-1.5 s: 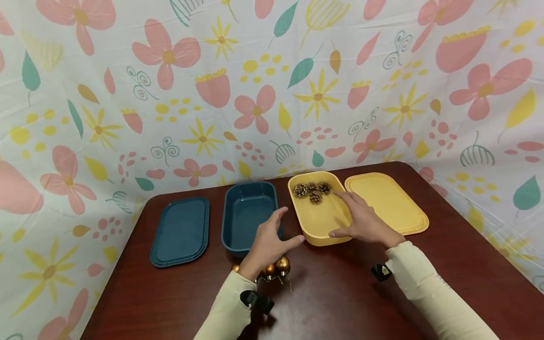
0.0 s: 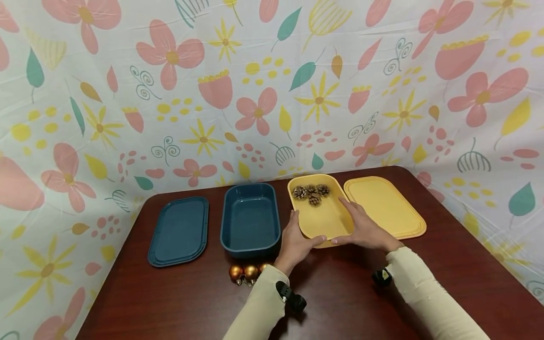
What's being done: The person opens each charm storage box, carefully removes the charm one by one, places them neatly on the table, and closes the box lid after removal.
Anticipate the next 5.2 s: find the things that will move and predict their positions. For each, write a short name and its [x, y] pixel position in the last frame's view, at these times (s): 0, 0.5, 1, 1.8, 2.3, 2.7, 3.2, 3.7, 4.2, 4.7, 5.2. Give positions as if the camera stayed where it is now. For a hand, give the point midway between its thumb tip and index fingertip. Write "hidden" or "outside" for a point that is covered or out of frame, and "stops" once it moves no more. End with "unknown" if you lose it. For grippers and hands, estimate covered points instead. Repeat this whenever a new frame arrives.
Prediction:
brown pine cone: [314, 199] [314, 199] [314, 199] [312, 199] [311, 198] [313, 198] [311, 197] [317, 201] [320, 217] [327, 242] [325, 257]
right hand: [345, 218] [344, 203] [328, 192] [323, 198] [318, 200] [319, 200] [317, 195] [323, 199] [328, 215] [336, 240] [332, 257]

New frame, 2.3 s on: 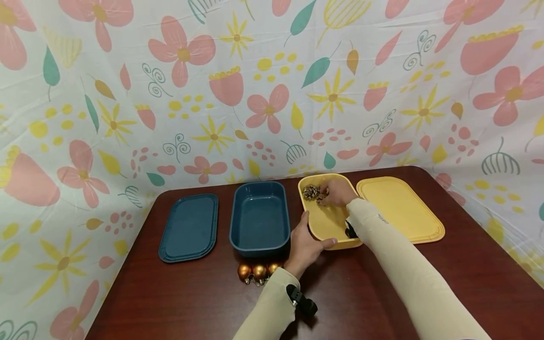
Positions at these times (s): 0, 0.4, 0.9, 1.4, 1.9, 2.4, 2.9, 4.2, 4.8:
brown pine cone: [322, 198] [324, 199] [322, 197] [329, 202] [332, 220] [339, 245] [336, 260] [329, 269] [329, 269]
right hand: [329, 200] [330, 200] [329, 196] [335, 200] [340, 217] [348, 243] [343, 261] [335, 265] [340, 263]

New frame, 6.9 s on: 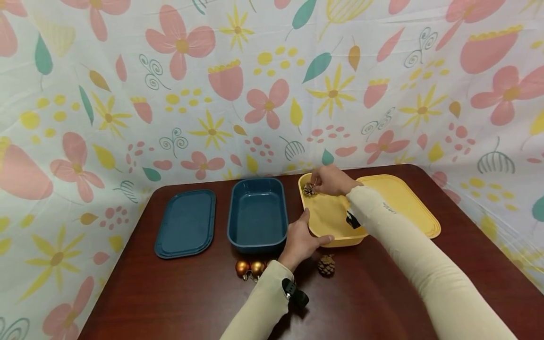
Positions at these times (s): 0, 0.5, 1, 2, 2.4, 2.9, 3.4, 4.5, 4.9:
white-tipped pine cone: [309, 190] [309, 190] [308, 190] [308, 186] [311, 187] [314, 190] [321, 193] [338, 223] [345, 241]
right hand: [321, 187] [321, 185] [315, 191] [314, 187] [317, 187] [320, 193] [325, 195] [345, 219] [352, 236]

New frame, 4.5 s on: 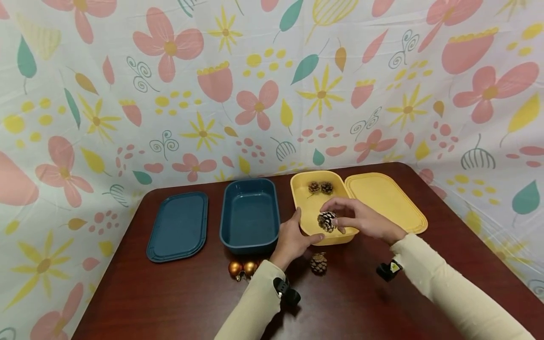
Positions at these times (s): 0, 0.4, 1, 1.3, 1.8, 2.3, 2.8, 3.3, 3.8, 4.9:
white-tipped pine cone: [327, 221] [335, 238] [341, 252] [340, 257] [341, 262] [337, 261] stops
right hand: [334, 217] [342, 233] [350, 250] [351, 257] [352, 263] [349, 264] [349, 266] [349, 265] [349, 261] [340, 229]

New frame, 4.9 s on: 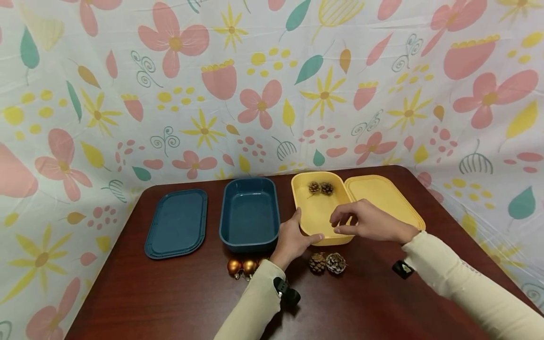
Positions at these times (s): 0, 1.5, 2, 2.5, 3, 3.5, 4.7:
right hand: [341, 229] [317, 175] [320, 179] [320, 183] [320, 188] [324, 190] [319, 189]

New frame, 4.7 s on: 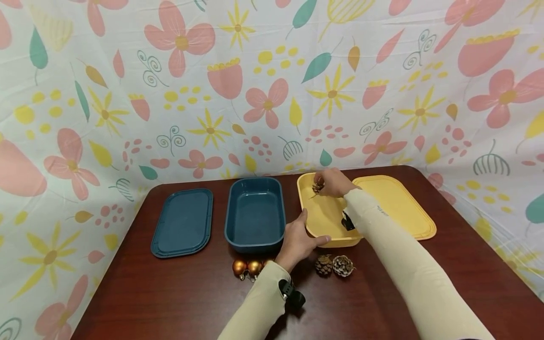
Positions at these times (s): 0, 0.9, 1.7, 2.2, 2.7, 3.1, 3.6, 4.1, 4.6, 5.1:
brown pine cone: [318, 188] [318, 193] [325, 197] [335, 204] [345, 215] [353, 229] [361, 245] [364, 256] [362, 261] [362, 261]
right hand: [326, 189] [325, 196] [329, 203] [335, 209] [347, 220] [357, 233] [368, 247] [372, 256] [371, 262] [371, 261]

